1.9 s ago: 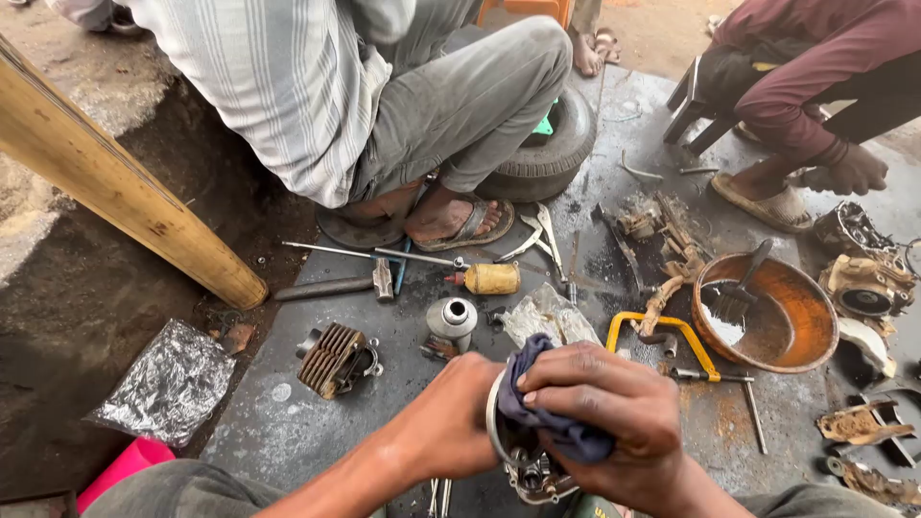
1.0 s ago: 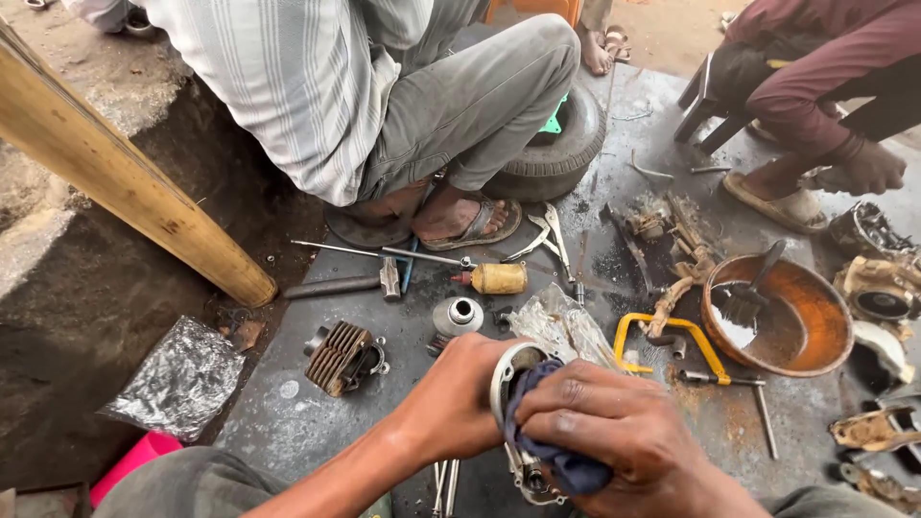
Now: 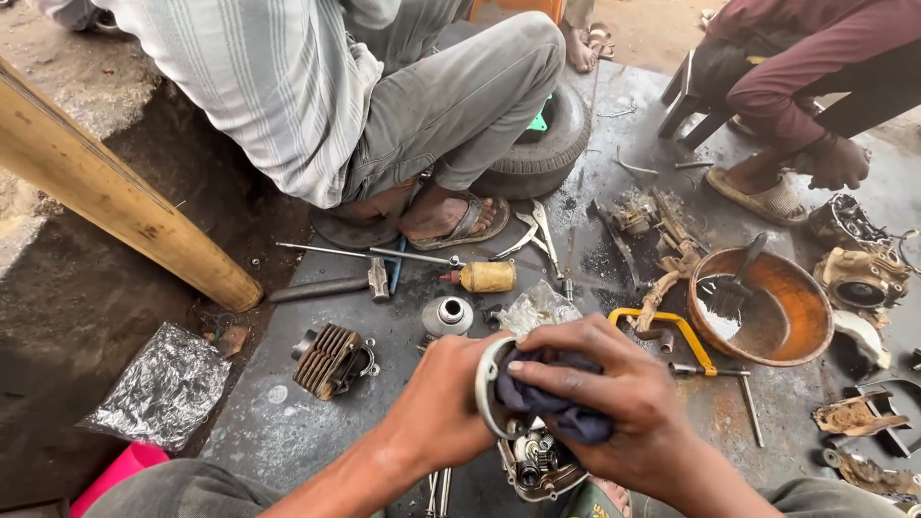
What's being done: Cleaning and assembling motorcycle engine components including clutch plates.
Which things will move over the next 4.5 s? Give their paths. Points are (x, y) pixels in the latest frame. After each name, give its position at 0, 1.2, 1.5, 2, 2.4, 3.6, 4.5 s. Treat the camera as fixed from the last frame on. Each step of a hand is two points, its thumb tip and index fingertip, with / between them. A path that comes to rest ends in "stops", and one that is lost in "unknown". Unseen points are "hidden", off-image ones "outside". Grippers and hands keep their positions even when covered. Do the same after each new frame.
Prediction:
dark blue cleaning rag: (550, 396) (521, 408) (539, 350) (580, 344) (533, 373) (453, 369) (489, 337)
round flanged metal rotor hub: (492, 388) (493, 386) (494, 385) (450, 361) (473, 370) (609, 340) (585, 314)
left hand: (531, 401)/(526, 365) (535, 410)/(523, 391) (520, 409)/(517, 381) (497, 388)/(487, 354) (519, 386)/(498, 302) (440, 349)/(467, 340) (438, 322)/(466, 312)
right hand: (546, 415)/(518, 372) (492, 399)/(493, 321) (533, 307)/(532, 299) (601, 294)/(584, 300) (536, 355)/(516, 303) (583, 384)/(604, 286) (589, 359)/(607, 254)

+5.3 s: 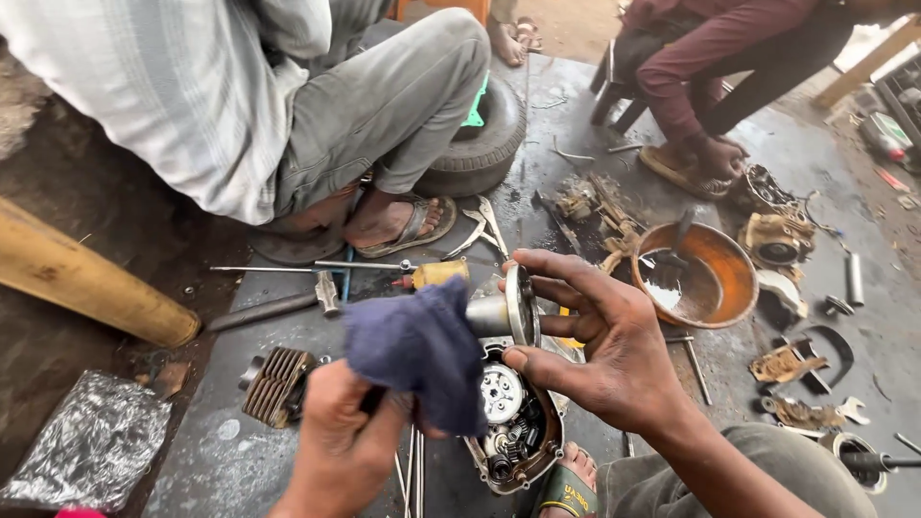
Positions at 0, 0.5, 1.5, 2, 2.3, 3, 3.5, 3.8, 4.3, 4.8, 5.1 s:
dark blue cleaning rag: (420, 350) (389, 312) (435, 371) (431, 317) (438, 323) (428, 348) (441, 400) (463, 413) (458, 367) (457, 423) (414, 338)
round flanged metal rotor hub: (508, 309) (527, 292) (525, 306) (511, 353) (495, 361) (487, 404) (483, 440) (500, 441) (490, 377) (482, 453) (478, 353)
left hand: (415, 385)/(428, 380) (392, 334)/(408, 287) (413, 332)/(444, 343) (422, 379)/(431, 321) (459, 385)/(476, 307) (446, 407)/(460, 356) (478, 479)/(495, 396) (490, 478)/(492, 418) (488, 429)/(462, 410) (481, 480)/(474, 444) (449, 398)/(444, 402)
right hand: (511, 362)/(516, 256) (534, 333)/(549, 233) (531, 353)/(534, 253) (511, 394)/(485, 308) (484, 411)/(478, 308) (508, 419)/(467, 393) (477, 476)/(478, 376) (493, 465)/(497, 394) (457, 457)/(469, 325) (474, 450)/(462, 405) (467, 360)/(468, 328)

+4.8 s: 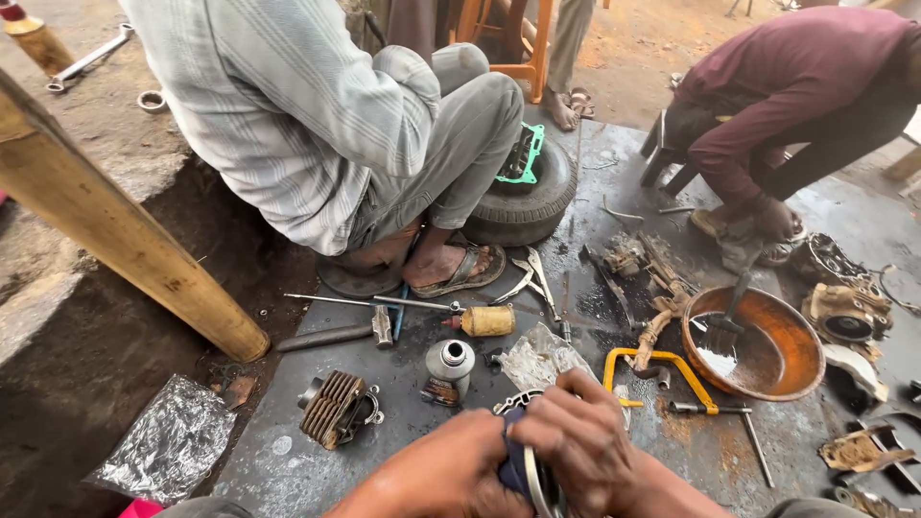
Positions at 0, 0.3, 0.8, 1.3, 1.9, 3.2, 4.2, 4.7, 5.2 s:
dark blue cleaning rag: (514, 449) (475, 369) (506, 417) (490, 413) (501, 475) (479, 437) (479, 417) (477, 409) (487, 387)
round flanged metal rotor hub: (537, 479) (535, 388) (536, 451) (537, 469) (534, 468) (538, 427) (541, 431) (621, 357) (599, 368)
left hand: (535, 506)/(529, 473) (504, 429)/(499, 433) (554, 496)/(533, 425) (545, 486)/(548, 407) (532, 506)/(557, 447) (553, 478)/(548, 431) (538, 481)/(551, 419) (505, 404)/(518, 378) (518, 389)/(528, 351)
right hand: (530, 475)/(521, 429) (526, 391)/(527, 363) (521, 488)/(506, 386) (524, 513)/(492, 414) outside/(480, 414) (533, 413)/(507, 368) (535, 507)/(525, 360) (652, 351)/(587, 305) (594, 400)/(578, 291)

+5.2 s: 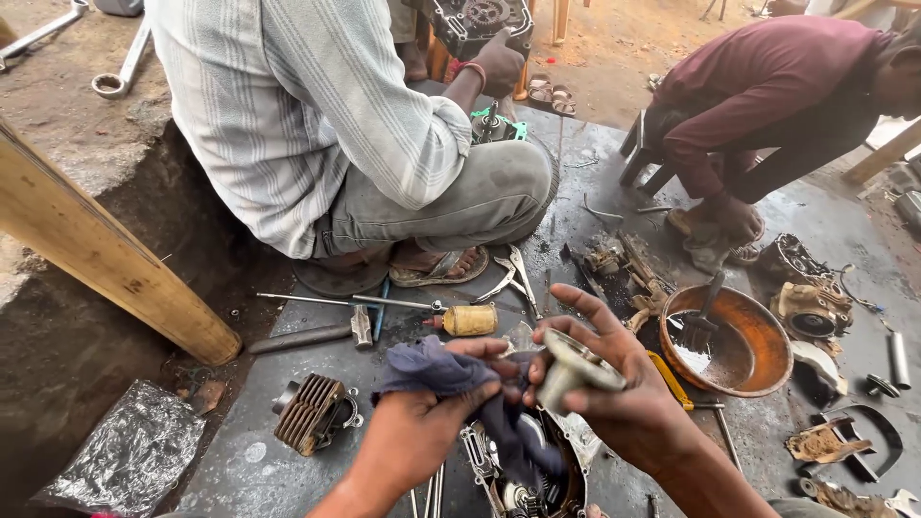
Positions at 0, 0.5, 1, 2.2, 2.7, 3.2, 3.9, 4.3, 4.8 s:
dark blue cleaning rag: (460, 388) (442, 353) (475, 361) (480, 385) (486, 385) (511, 395) (507, 397) (513, 404) (528, 392)
round flanged metal rotor hub: (576, 367) (550, 377) (608, 345) (528, 390) (529, 392) (546, 405) (543, 399) (546, 451) (548, 441)
left hand: (493, 389)/(502, 350) (480, 365)/(499, 330) (452, 343)/(470, 338) (497, 386)/(502, 361) (505, 382)/(509, 360) (526, 390)/(517, 369) (515, 370)/(514, 365) (529, 416)/(531, 399) (534, 400)/(524, 378)
right hand: (571, 401)/(554, 288) (528, 397)/(551, 323) (580, 364)/(610, 294) (498, 390)/(519, 371) (501, 394)/(526, 367) (502, 400)/(515, 364) (506, 398)/(526, 373) (539, 492)/(514, 430) (501, 458)/(514, 381)

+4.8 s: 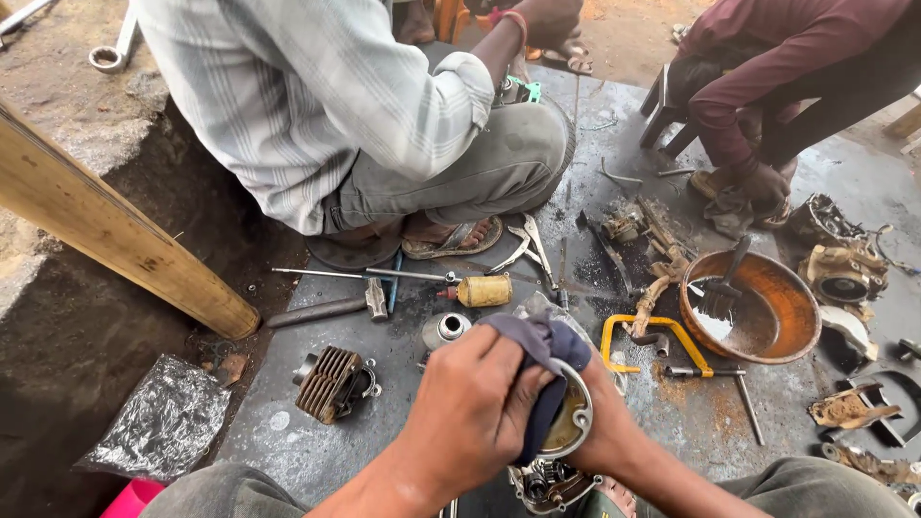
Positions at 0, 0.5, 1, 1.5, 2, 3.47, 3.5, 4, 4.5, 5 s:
dark blue cleaning rag: (544, 363) (568, 421) (476, 384) (520, 399) (553, 426) (597, 339) (598, 338) (618, 337) (750, 325) (780, 332)
round flanged metal rotor hub: (564, 410) (574, 496) (591, 324) (555, 350) (484, 330) outside outside outside stops
left hand: (549, 371)/(539, 349) (545, 476)/(578, 445) (487, 352)/(482, 369) (565, 380)/(526, 319) (531, 362)/(491, 285) outside/(205, 516) outside/(206, 517) outside/(201, 490) (428, 294)/(417, 249) (503, 377)/(503, 378)
right hand: (516, 427)/(529, 351) (551, 491)/(520, 438) (538, 343)/(554, 330) (523, 380)/(506, 360) (539, 363)/(530, 327) (585, 347)/(576, 334) (590, 352)/(580, 339) (644, 383)/(636, 372) (810, 432)/(803, 423) (811, 450)/(803, 445)

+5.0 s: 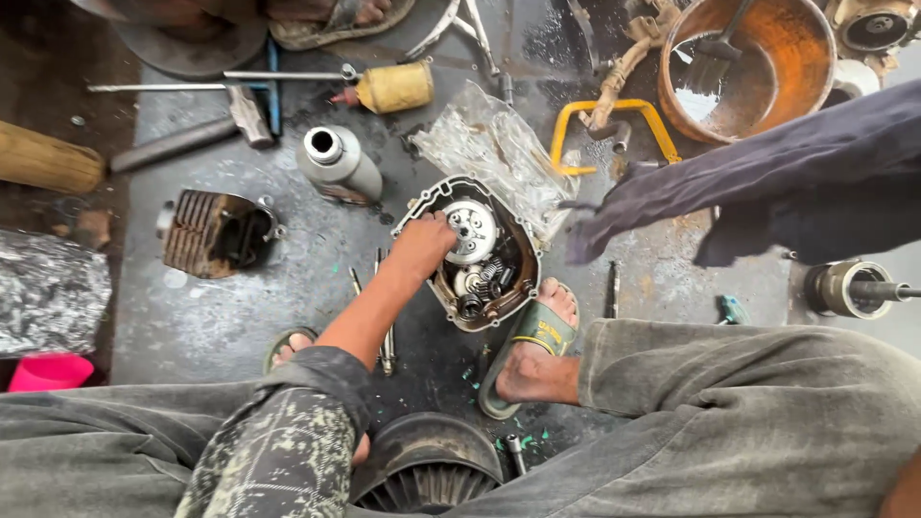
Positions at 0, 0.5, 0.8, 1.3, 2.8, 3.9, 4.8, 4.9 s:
dark blue cleaning rag: (770, 180) (711, 190) (688, 193) (579, 250) (472, 376) (397, 361) (381, 291) (384, 288)
left hand: (439, 241)/(439, 242) (445, 252)/(445, 255) (470, 251)/(475, 257) (573, 206)/(575, 216) (418, 381)/(408, 372) (392, 314)/(371, 303) (377, 294)/(395, 309) (375, 301)/(397, 302)
right hand: (766, 324)/(759, 317) (782, 66)/(760, 80) (805, 68)/(778, 87) (581, 229)/(574, 192) (445, 309)/(466, 351) (376, 338)/(381, 289) (395, 334)/(359, 274) (406, 320)/(369, 264)

